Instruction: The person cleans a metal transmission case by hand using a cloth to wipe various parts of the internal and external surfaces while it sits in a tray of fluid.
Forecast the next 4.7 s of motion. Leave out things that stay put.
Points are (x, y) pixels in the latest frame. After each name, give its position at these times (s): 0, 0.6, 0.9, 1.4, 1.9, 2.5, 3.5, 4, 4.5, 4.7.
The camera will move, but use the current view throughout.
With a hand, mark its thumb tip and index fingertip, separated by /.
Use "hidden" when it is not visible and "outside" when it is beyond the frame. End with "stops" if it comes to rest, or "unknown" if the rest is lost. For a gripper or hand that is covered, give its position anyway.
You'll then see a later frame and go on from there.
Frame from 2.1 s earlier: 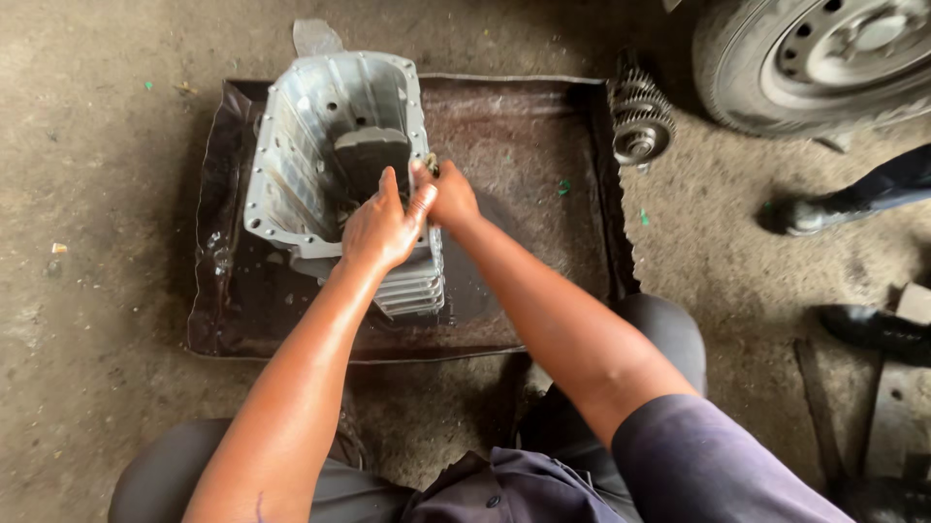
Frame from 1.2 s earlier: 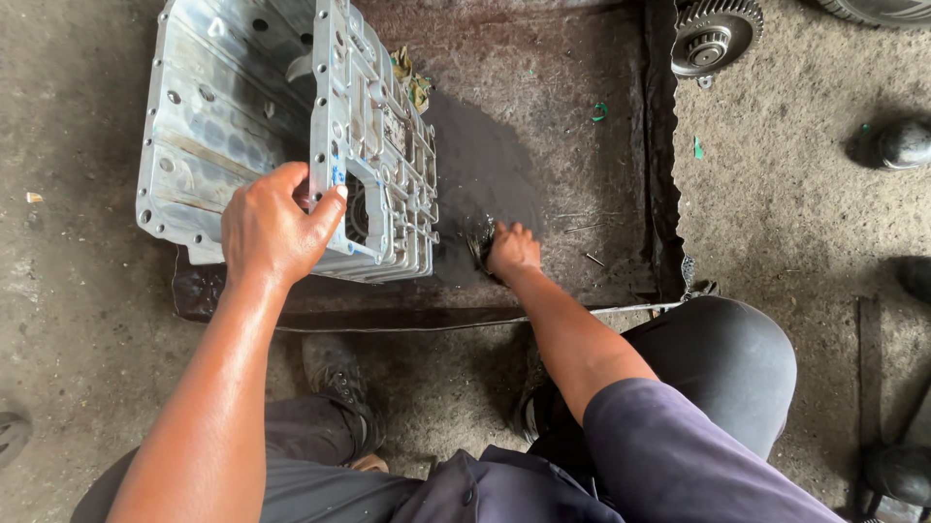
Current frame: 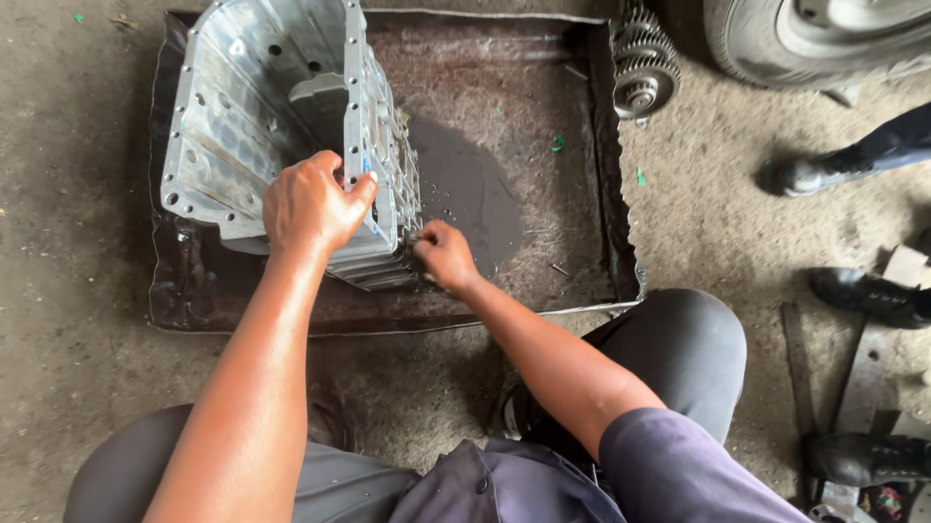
silver metal transmission case: (291, 142) (294, 144) (294, 151) (280, 165) (271, 170) (268, 173) (271, 163) stops
dirty olive-green cloth: (422, 259) (439, 276) (436, 277) (409, 275) (412, 275) (403, 288) stops
left hand: (372, 177)/(340, 181) (359, 177)/(328, 188) (353, 178)/(327, 195) (362, 182)/(332, 194) stops
right hand: (417, 244)/(420, 242) (394, 258)/(411, 252) (403, 248)/(404, 251) (405, 250)/(406, 252) (404, 255)/(410, 255) (410, 273)/(402, 254) (397, 290)/(408, 253) (408, 267)/(404, 253) (410, 279)/(407, 268) (410, 260)/(409, 255)

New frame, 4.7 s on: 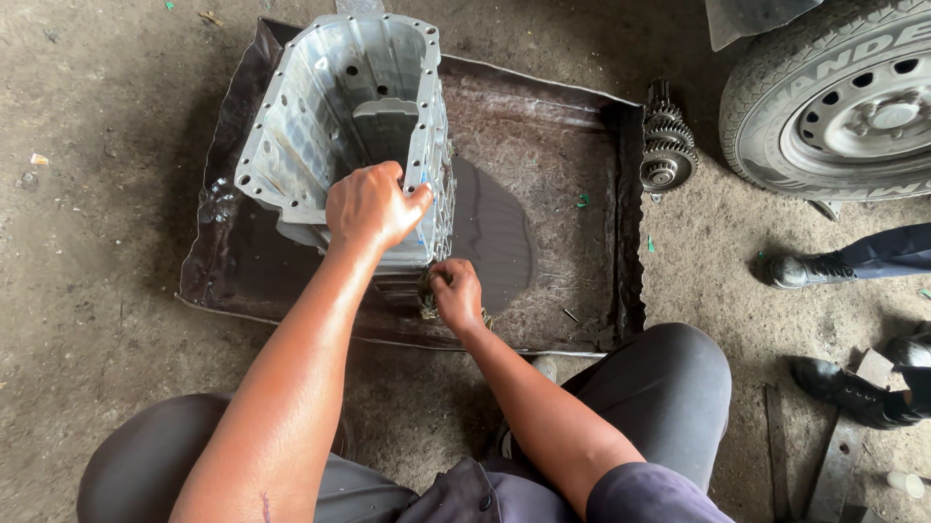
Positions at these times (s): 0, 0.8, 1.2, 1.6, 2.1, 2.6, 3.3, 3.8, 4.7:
right hand: (436, 272)/(436, 267) (432, 264)/(430, 273) (434, 268)/(428, 272) (436, 263)/(435, 268) (434, 264)/(433, 274) (442, 251)/(443, 254) (436, 259)/(446, 262) (433, 262)/(435, 274) (428, 274)/(429, 281)

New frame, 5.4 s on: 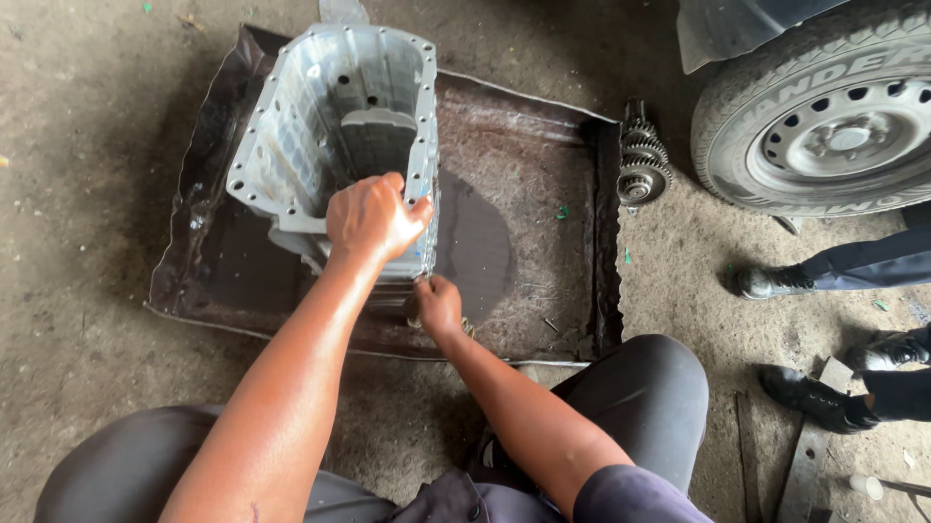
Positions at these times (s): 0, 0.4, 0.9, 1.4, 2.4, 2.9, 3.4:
silver metal transmission case: (346, 167) (346, 169) (346, 166) (354, 165) (355, 164) (356, 166) (375, 144)
dirty olive-green cloth: (417, 309) (415, 308) (413, 308) (420, 304) (417, 303) (412, 310) (445, 333)
right hand: (418, 279)/(423, 290) (421, 278)/(426, 288) (417, 283)/(420, 294) (425, 278)/(424, 292) (425, 275)/(425, 290) (422, 281)/(426, 292) (479, 293)/(482, 290)

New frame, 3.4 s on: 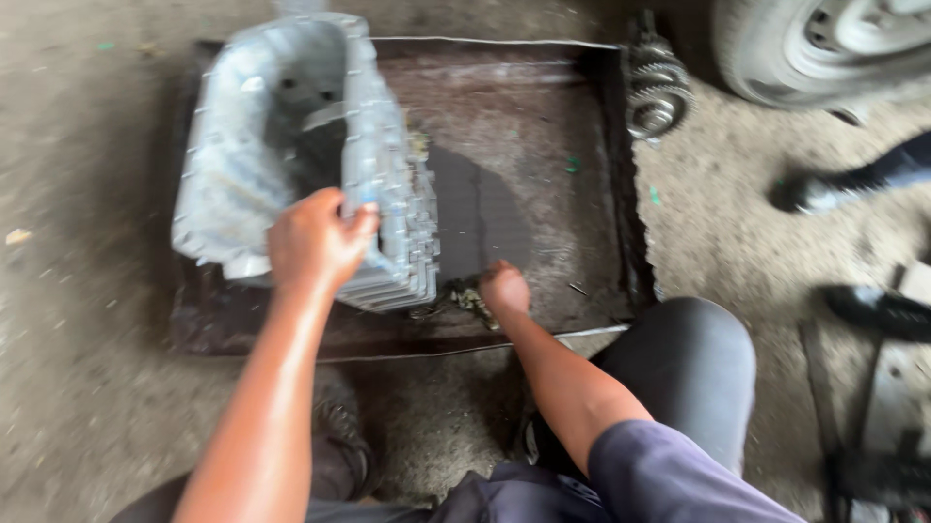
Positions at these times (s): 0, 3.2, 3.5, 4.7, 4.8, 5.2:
silver metal transmission case: (308, 167) hidden (404, 241) (383, 175) (380, 178) (361, 190)
dirty olive-green cloth: (465, 301) (465, 301) (465, 301) (473, 334) (460, 314) (435, 277)
right hand: (490, 273)/(493, 268) outside/(904, 194) (542, 175)/(534, 194) (467, 311)/(473, 311) (462, 289)/(464, 296) (439, 279)/(443, 260)

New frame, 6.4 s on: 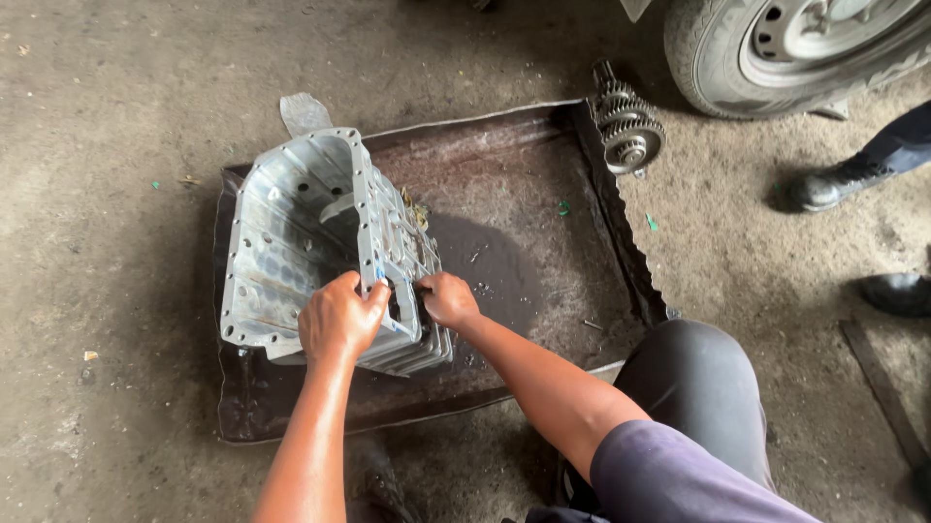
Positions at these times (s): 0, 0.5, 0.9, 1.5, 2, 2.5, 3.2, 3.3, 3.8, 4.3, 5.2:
silver metal transmission case: (332, 254) (331, 250) (330, 247) (336, 249) (337, 249) (328, 252) (317, 263) (315, 262) (321, 258) (325, 250) (328, 257)
dirty olive-green cloth: (423, 302) (423, 302) (428, 305) (428, 304) (441, 317) (441, 314) (436, 315) (435, 316) (446, 326) (444, 311) (447, 319)
right hand: (430, 295)/(420, 286) (425, 296)/(417, 292) (432, 297)/(420, 284) (427, 298)/(413, 283) (448, 323)/(441, 318) (441, 309)/(433, 295) (441, 309)/(434, 296) (443, 313)/(433, 297) (436, 311)/(429, 298) (436, 301)/(429, 289) (449, 306)/(439, 298)

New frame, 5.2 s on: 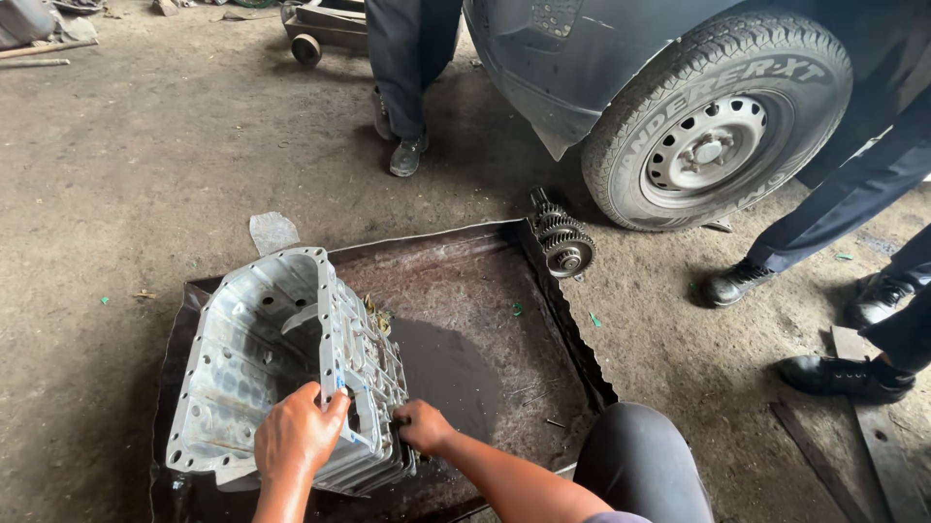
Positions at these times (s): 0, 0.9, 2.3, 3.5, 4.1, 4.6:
silver metal transmission case: (291, 375) (267, 398) (288, 381) (282, 373) (277, 364) (304, 348)
dirty olive-green cloth: (403, 440) (407, 434) (419, 428) stops
left hand: (343, 392)/(326, 412) (344, 392)/(325, 407) (354, 379)/(337, 390) (354, 372)/(337, 381) (351, 379)/(330, 388) (352, 379)/(331, 394)
right hand: (405, 432)/(395, 424) (406, 439)/(395, 419) (420, 422)/(409, 409) (416, 418)/(407, 404) (407, 424)/(396, 414) (409, 401)/(412, 402)

